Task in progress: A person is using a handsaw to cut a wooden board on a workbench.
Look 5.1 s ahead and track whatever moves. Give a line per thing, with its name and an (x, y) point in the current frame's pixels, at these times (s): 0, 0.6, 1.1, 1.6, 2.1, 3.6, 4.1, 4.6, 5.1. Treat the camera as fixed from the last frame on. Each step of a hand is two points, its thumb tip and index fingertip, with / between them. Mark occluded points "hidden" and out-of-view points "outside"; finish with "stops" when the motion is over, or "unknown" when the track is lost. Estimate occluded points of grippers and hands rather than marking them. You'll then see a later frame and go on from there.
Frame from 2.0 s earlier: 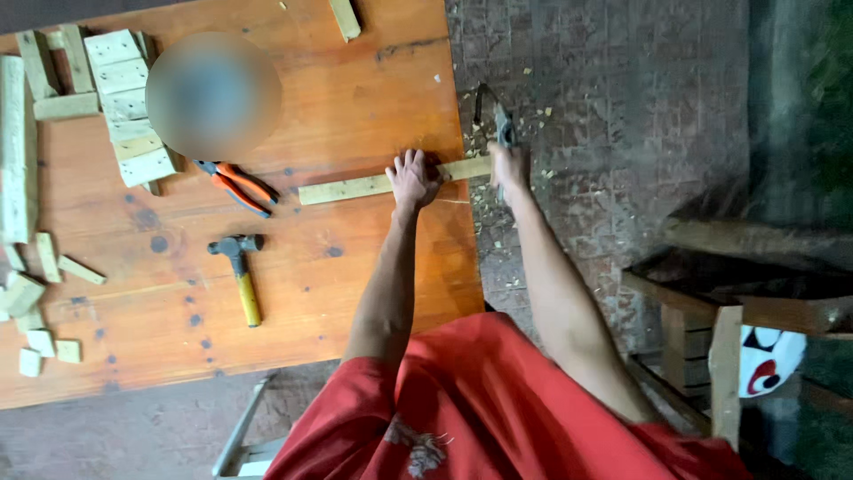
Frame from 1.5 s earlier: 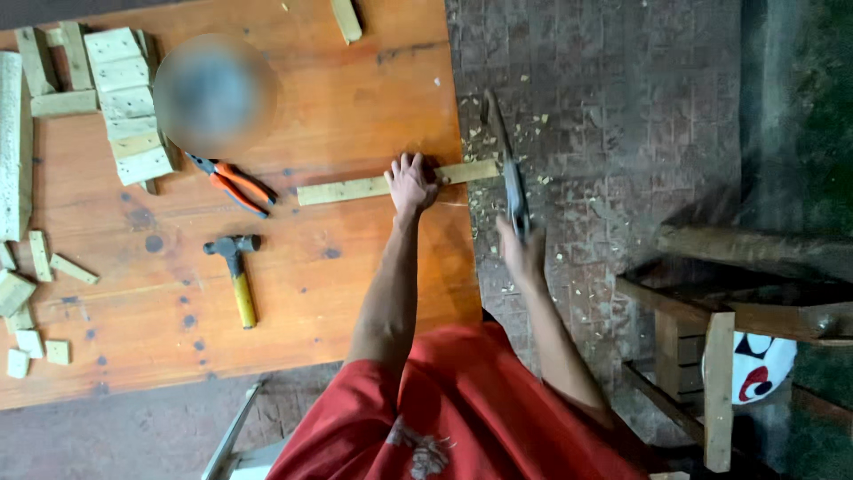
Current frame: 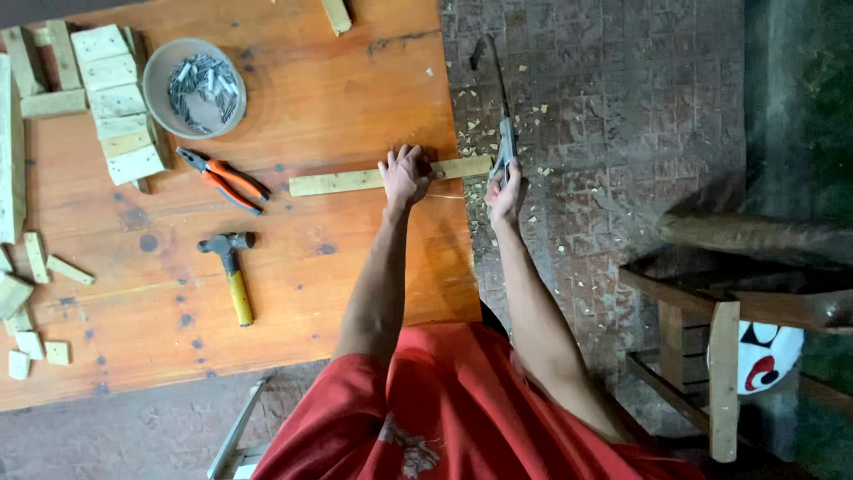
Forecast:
hacksaw with gray handle: (505, 123) (516, 161) (513, 171) (511, 150) (491, 106) (499, 130) (494, 122) (508, 144) (491, 129)
right hand: (516, 155)/(496, 189) (530, 214)/(513, 239) (523, 230)/(503, 260) (531, 187)/(513, 229) (500, 114)/(491, 155) (488, 128)/(490, 152) (484, 134)/(489, 161) (496, 165)/(500, 185) (478, 146)/(483, 170)

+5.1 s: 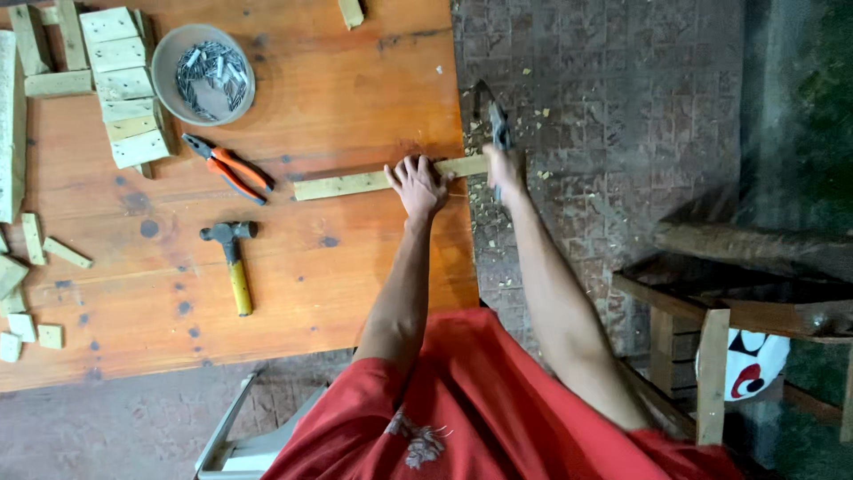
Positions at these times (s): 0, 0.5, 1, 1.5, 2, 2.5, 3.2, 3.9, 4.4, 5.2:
hacksaw with gray handle: (498, 129) (519, 160) (501, 128) (515, 185) (502, 128) (499, 141) (503, 142) (497, 137) (492, 118) (503, 142)
long narrow wooden board: (393, 177) (396, 179) (392, 176) (392, 172) (392, 173) (389, 167) (387, 157) stops
left hand: (449, 179)/(429, 169) (448, 180)/(428, 170) (445, 177)/(427, 167) (444, 177)/(426, 165) (447, 177)/(427, 166) (438, 169)/(418, 152) (440, 164)/(430, 146) (441, 150)/(422, 141) stops
right hand: (485, 146)/(489, 170) (503, 184)/(511, 213) (485, 144)/(492, 162) (497, 242)/(498, 271) (486, 168)/(490, 194) (503, 173)/(486, 181) (508, 185)/(489, 212) (508, 188)/(488, 221) (501, 162)/(487, 197) (515, 180)/(497, 216)

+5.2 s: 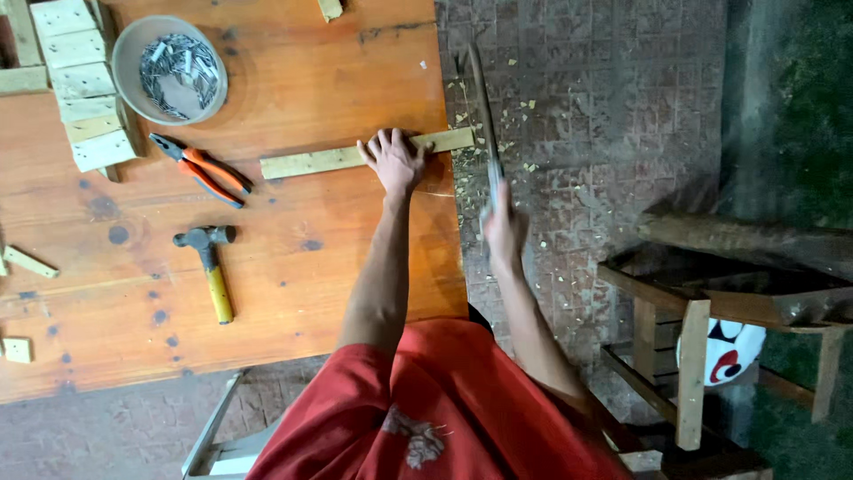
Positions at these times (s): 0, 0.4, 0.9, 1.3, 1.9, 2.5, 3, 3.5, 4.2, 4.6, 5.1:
hacksaw with gray handle: (490, 144) (483, 106) (492, 161) (485, 132) (486, 110) (481, 103) (490, 129) (495, 160) (498, 157) (474, 95) (468, 107)
right hand: (503, 184)/(485, 220) (490, 133)/(473, 167) (503, 200)/(480, 233) (494, 170)/(478, 207) (495, 143)/(478, 187) (493, 145)/(472, 186) (474, 179)/(479, 183) (507, 206)/(486, 242) (512, 182)/(497, 228) (484, 83)/(473, 124) (462, 134)/(466, 156)

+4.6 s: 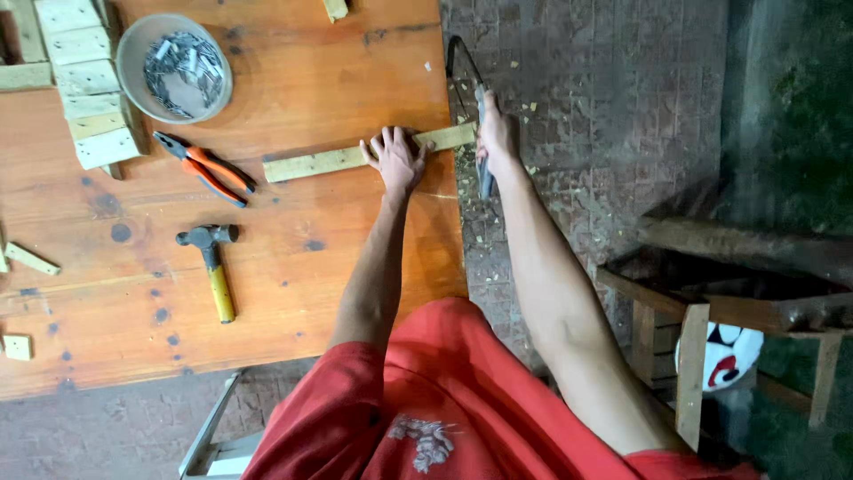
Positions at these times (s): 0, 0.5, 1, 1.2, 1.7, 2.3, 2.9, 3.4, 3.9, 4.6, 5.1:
hacksaw with gray handle: (480, 101) (474, 113) (474, 103) (476, 109) (483, 131) (477, 118) (501, 173) (492, 119) (536, 156) (510, 172) (497, 119)
right hand: (490, 90)/(478, 130) (467, 139)/(471, 161) (462, 113)/(467, 129) (467, 102)/(468, 121) (475, 147)/(473, 175) (466, 116)/(462, 135) (516, 206)/(502, 254) (506, 139)/(486, 179) (561, 206)/(526, 238) (534, 224)/(506, 256) (515, 161)/(492, 194)

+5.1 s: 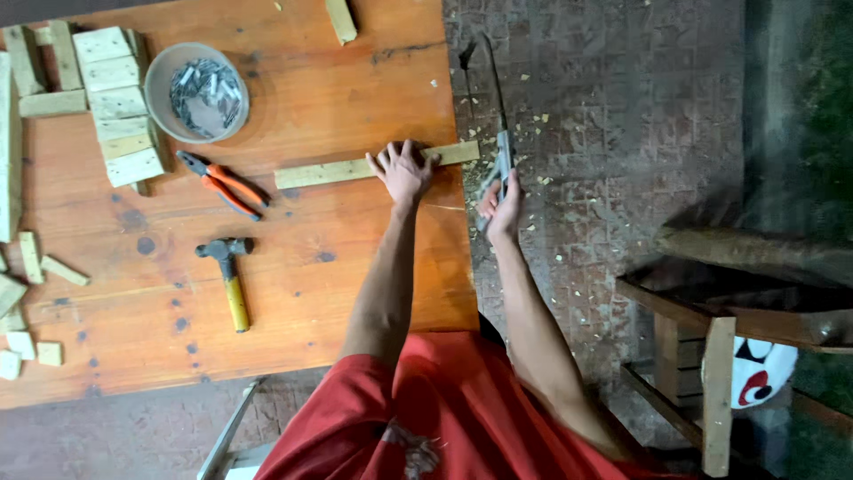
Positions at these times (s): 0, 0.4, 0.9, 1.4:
hacksaw with gray handle: (501, 131) (501, 159) (504, 177) (493, 137)
right hand: (520, 171)/(498, 204) (507, 207)/(490, 232) (512, 226)/(499, 267) (499, 183)/(477, 216)

